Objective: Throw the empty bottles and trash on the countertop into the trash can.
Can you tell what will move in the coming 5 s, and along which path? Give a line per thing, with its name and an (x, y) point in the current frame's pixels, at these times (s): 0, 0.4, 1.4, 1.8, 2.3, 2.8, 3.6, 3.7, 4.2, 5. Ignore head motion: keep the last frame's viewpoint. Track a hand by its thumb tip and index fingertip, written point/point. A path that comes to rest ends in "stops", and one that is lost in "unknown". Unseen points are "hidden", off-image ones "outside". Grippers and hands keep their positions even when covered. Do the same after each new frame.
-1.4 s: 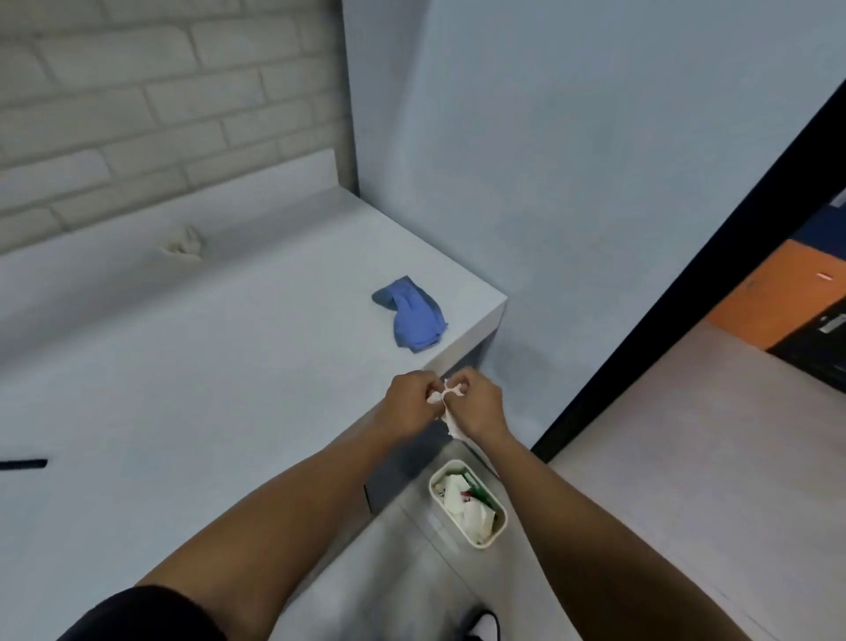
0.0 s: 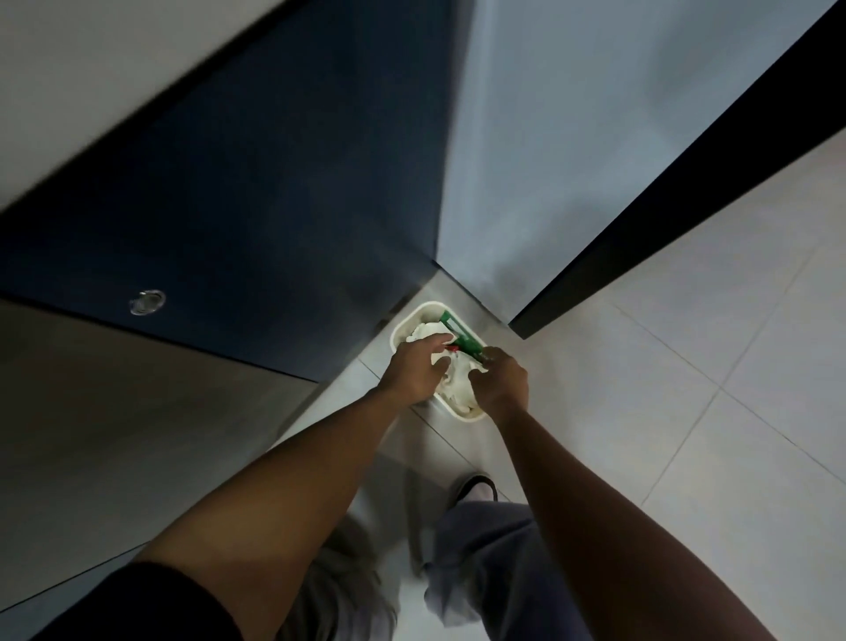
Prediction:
black straw: outside outside outside outside outside outside outside outside outside (444, 202)
crumpled white tissue: outside outside outside outside outside outside outside hidden hidden (460, 94)
left hand: (444, 358)/(453, 337) (470, 166)/(469, 209) unknown
right hand: (476, 372)/(479, 353) (480, 221)/(474, 211) unknown

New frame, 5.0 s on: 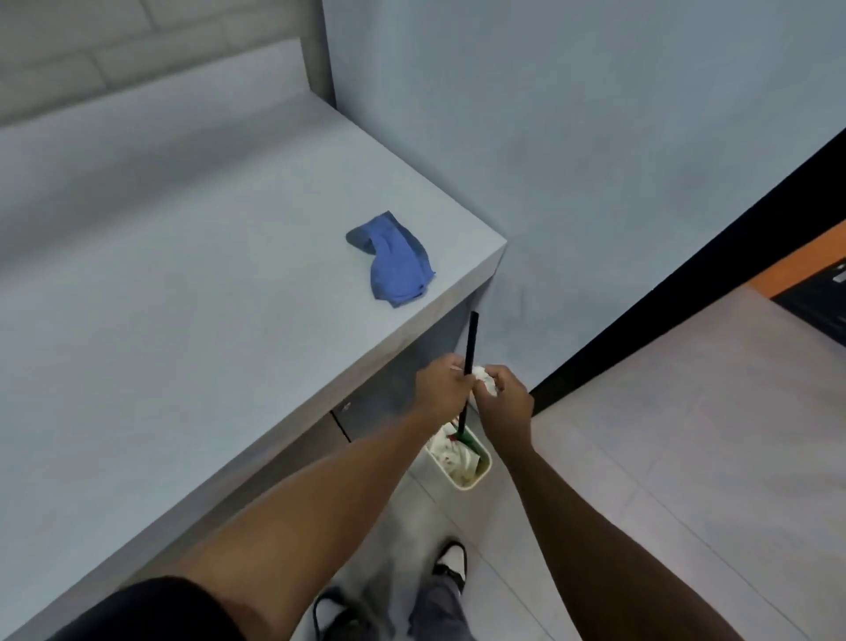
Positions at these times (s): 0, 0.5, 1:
black straw: (468, 375) (459, 427) (448, 440)
crumpled white tissue: (484, 379) (471, 434) (455, 451)
left hand: (472, 375)/(468, 373) (465, 435)/(461, 437) (449, 454)/(450, 457)
right hand: (480, 383)/(476, 378) (474, 432)/(472, 429) (461, 455)/(459, 451)

